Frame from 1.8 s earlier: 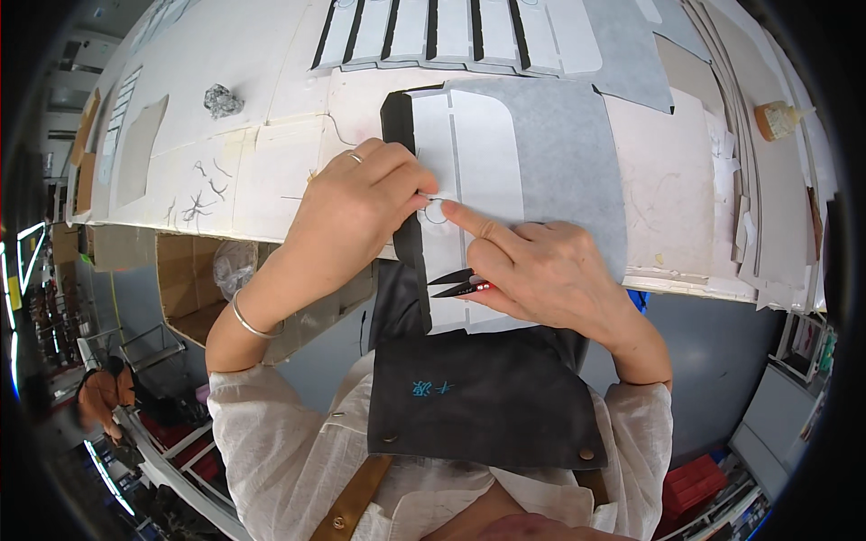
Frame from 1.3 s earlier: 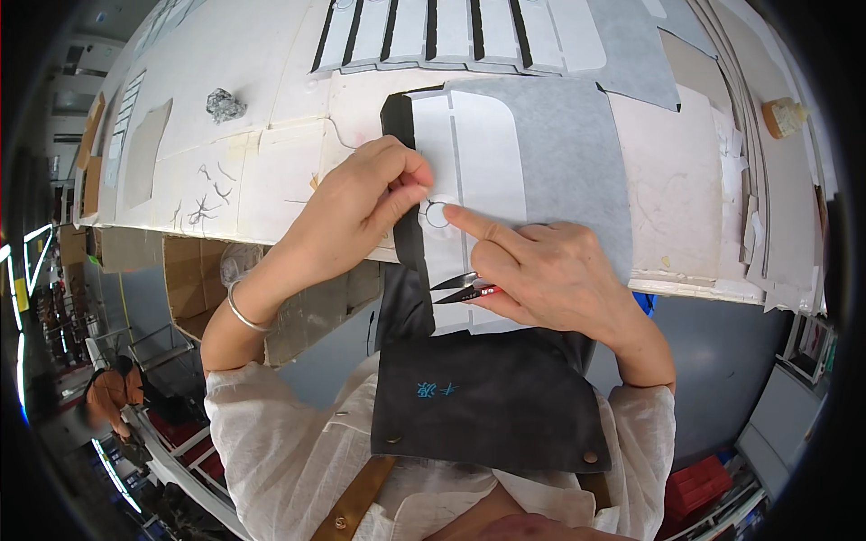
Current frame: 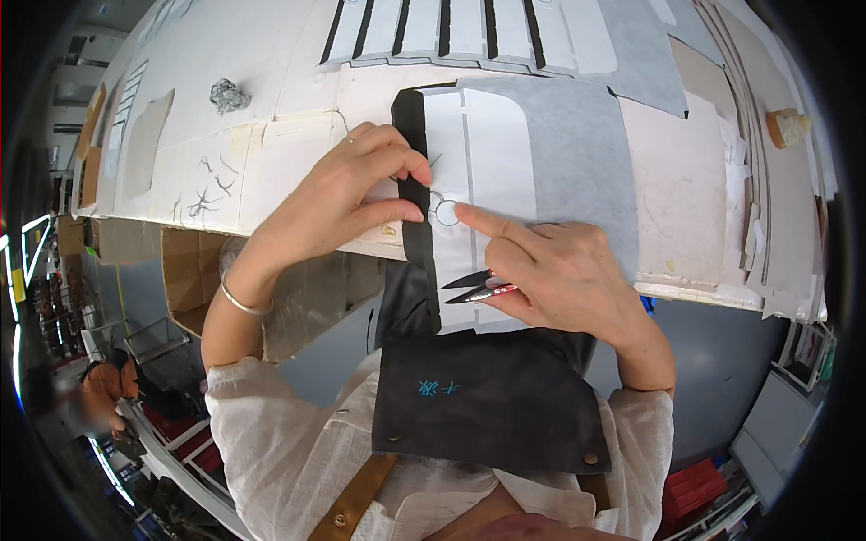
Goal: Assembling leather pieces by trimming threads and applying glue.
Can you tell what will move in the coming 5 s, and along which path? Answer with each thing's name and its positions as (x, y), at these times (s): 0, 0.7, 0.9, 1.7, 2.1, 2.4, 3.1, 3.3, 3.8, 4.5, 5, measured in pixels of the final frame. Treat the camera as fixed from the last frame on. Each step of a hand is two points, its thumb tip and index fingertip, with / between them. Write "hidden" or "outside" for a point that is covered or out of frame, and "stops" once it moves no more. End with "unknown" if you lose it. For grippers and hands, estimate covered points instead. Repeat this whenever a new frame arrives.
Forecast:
red and black thread snips: (483, 287) (539, 218) (516, 159) (480, 154) (482, 152) (484, 147) (608, 122) (633, 160) (657, 251) (708, 38) (741, 87)
black leather panel with grey and white backing: (517, 203) (517, 203) (517, 203) (517, 203) (517, 203) (517, 203) (517, 203) (517, 203) (668, 127) (630, 31) (656, 58)
left hand: (410, 202)/(409, 178) (404, 198)/(414, 180) (415, 200)/(417, 187) (427, 184)/(422, 178) (425, 181)/(419, 177) (426, 180)/(420, 176) (183, 251)/(165, 231) (365, 287)/(361, 289) (730, 89)/(693, 116) (584, 55)/(542, 72) (559, 122)/(530, 116)
right hand: (499, 292)/(515, 266) (515, 257)/(555, 217) (506, 185)/(537, 160) (471, 175)/(512, 160) (471, 176)/(511, 161) (467, 174)/(509, 162) (595, 138)/(624, 143) (610, 186)/(635, 176) (648, 206)/(628, 212) (669, 32)/(698, 45) (722, 75)/(736, 95)

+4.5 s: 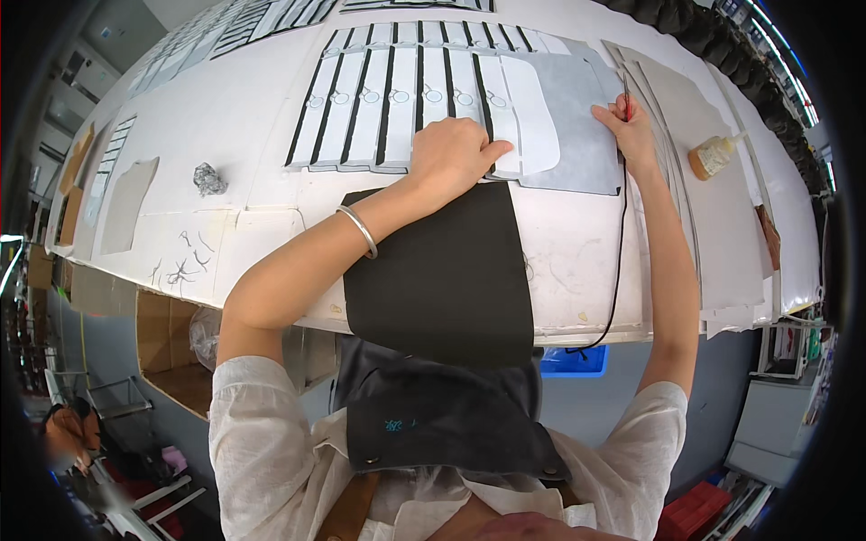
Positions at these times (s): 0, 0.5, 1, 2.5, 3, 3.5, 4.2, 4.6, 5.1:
red and black thread snips: (628, 104) (658, 143) (674, 298) (545, 286) (554, 356) (555, 375) (508, 371) (498, 313) (540, 319)
black leather panel with grey and white backing: (548, 119) (559, 144) stops
black leather panel with grey and white backing: (441, 273) (441, 273) (441, 273) (441, 273) (441, 273) (459, 286) (443, 309) (459, 322) (464, 319)
left hand: (507, 148)/(471, 167) (481, 211)/(458, 208) (494, 257)/(505, 254) (516, 266)/(507, 264) (503, 246)/(494, 251) (253, 296)/(253, 302) (521, 323)/(448, 335) (483, 271)/(478, 286) (399, 243)/(393, 258)
right hand: (592, 108)/(619, 113) (637, 138)/(654, 152) (663, 302)/(666, 289) (537, 291)/(560, 292) (534, 361)/(557, 351) (505, 374)/(529, 376) (463, 373)/(507, 365) (459, 312)/(485, 312) (517, 311)/(546, 330)

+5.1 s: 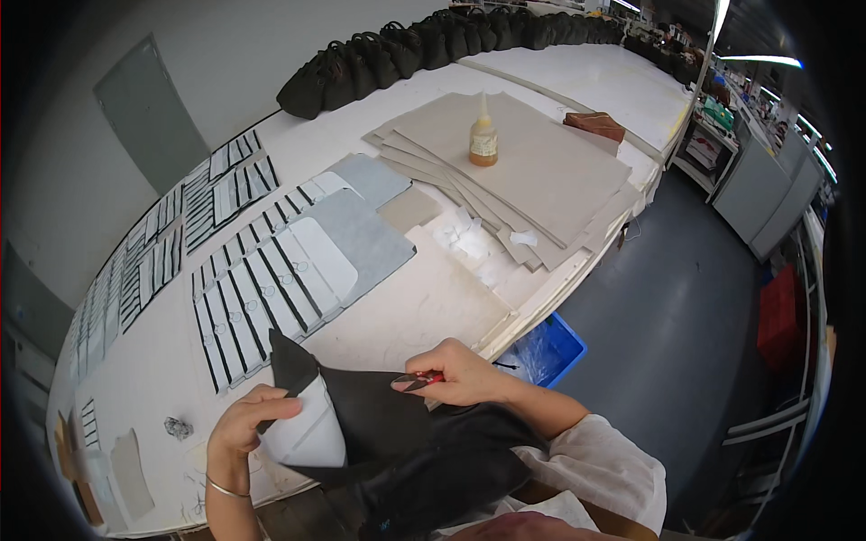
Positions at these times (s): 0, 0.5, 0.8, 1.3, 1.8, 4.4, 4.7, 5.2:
red and black thread snips: (421, 380) (482, 336) (518, 308) (387, 451) (380, 454) stops
black leather panel with grey and white backing: (363, 419) (328, 359) (375, 394) (366, 391) stops
left hand: (296, 403)/(301, 414) (215, 439)/(218, 419) (336, 461)/(327, 477) (319, 415)/(316, 407) (321, 423)/(314, 419) (321, 416)/(314, 415) (318, 415)/(311, 414) (310, 412)/(303, 411)
right hand: (398, 388)/(436, 382) (448, 382)/(467, 400) (494, 311)/(506, 338) (381, 442)/(387, 427) (373, 442)/(386, 429) (376, 441)/(389, 426) (376, 441)/(389, 427) (372, 443)/(382, 428)

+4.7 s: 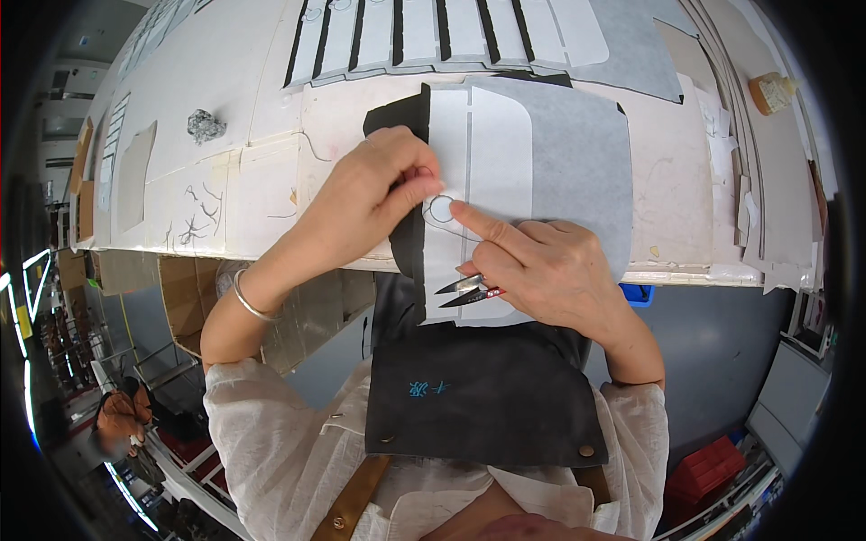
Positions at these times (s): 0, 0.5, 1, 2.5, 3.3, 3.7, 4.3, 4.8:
red and black thread snips: (472, 289) (474, 290) (481, 284) (519, 192) (481, 155) (565, 137) (683, 188) (731, 38)
black leather panel with grey and white backing: (525, 200) (525, 200) (525, 200) (525, 200) (525, 200) (525, 200) (549, 208) outside
left hand: (431, 184)/(422, 179) (422, 174)/(412, 167) (381, 174)/(371, 159) (422, 185)/(412, 176) (431, 182)/(419, 173) (243, 206)/(237, 194) (465, 279)/(434, 319) unknown
right hand: (480, 266)/(516, 268) (476, 269)/(505, 261) (486, 263)/(504, 259) (502, 226)/(534, 187) (455, 180)/(518, 164) (546, 154)/(585, 156) (646, 199)/(664, 206) (696, 26)/(698, 40)

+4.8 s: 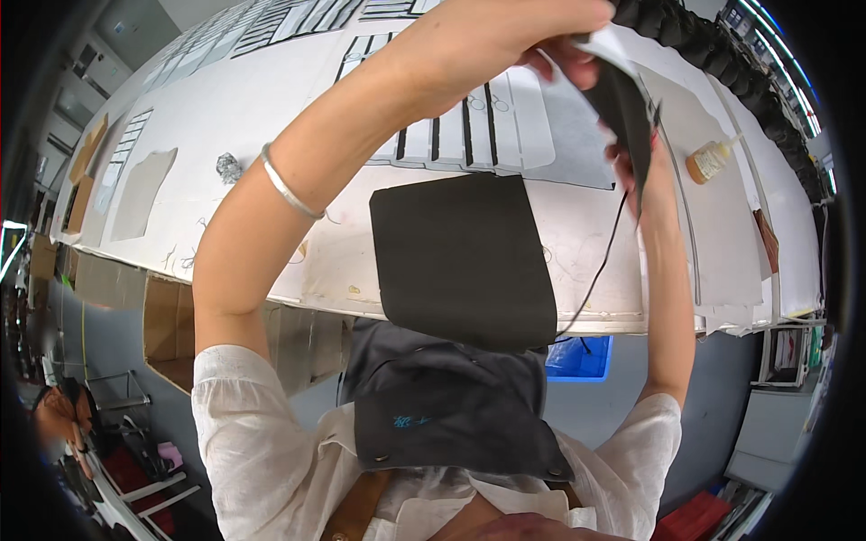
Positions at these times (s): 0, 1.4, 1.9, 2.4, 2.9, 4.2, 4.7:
red and black thread snips: (655, 128) (593, 281) (561, 276) (571, 302) (582, 363) (528, 266) (484, 307)
black leather panel with grey and white backing: (620, 101) (569, 134) stops
black leather panel with grey and white backing: (463, 261) (463, 261) (463, 261) (463, 261) (473, 288) (493, 271) (493, 266)
left hand: (601, 19)/(592, 74) (536, 264)/(532, 261) (540, 262)/(532, 262) (540, 247)/(532, 250) (533, 240)/(531, 246) (430, 256)/(428, 247) (430, 254)/(425, 245)
right hand: (626, 126)/(628, 137) (583, 285)/(594, 280) (553, 279)/(573, 286) (549, 308)/(568, 309) (548, 358)/(556, 360) (531, 273)/(529, 247) (501, 294)/(476, 262)

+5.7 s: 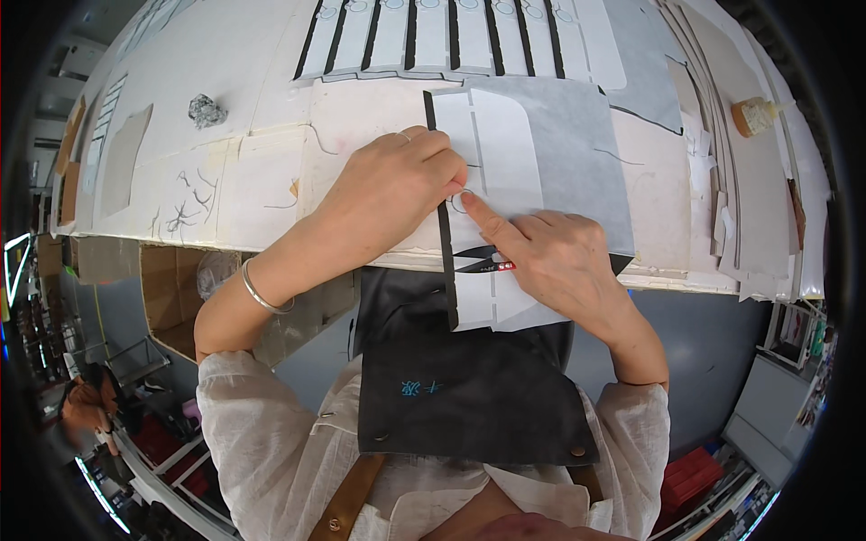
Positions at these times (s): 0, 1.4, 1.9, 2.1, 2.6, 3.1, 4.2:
red and black thread snips: (489, 260) (486, 261) (488, 261) (488, 262) (489, 260) (495, 259) (503, 165)
left hand: (447, 184)/(449, 175) (449, 180)/(439, 175) (448, 179)/(439, 170) (449, 175)/(437, 168) (360, 165)/(351, 154) (430, 179)/(423, 165) (443, 176)/(448, 169)
right hand: (513, 238)/(472, 199) (515, 243)/(473, 200) (513, 241)/(473, 200) (510, 239)/(473, 201) (514, 238)/(473, 200) (516, 240)/(481, 199) (489, 182)/(523, 173)

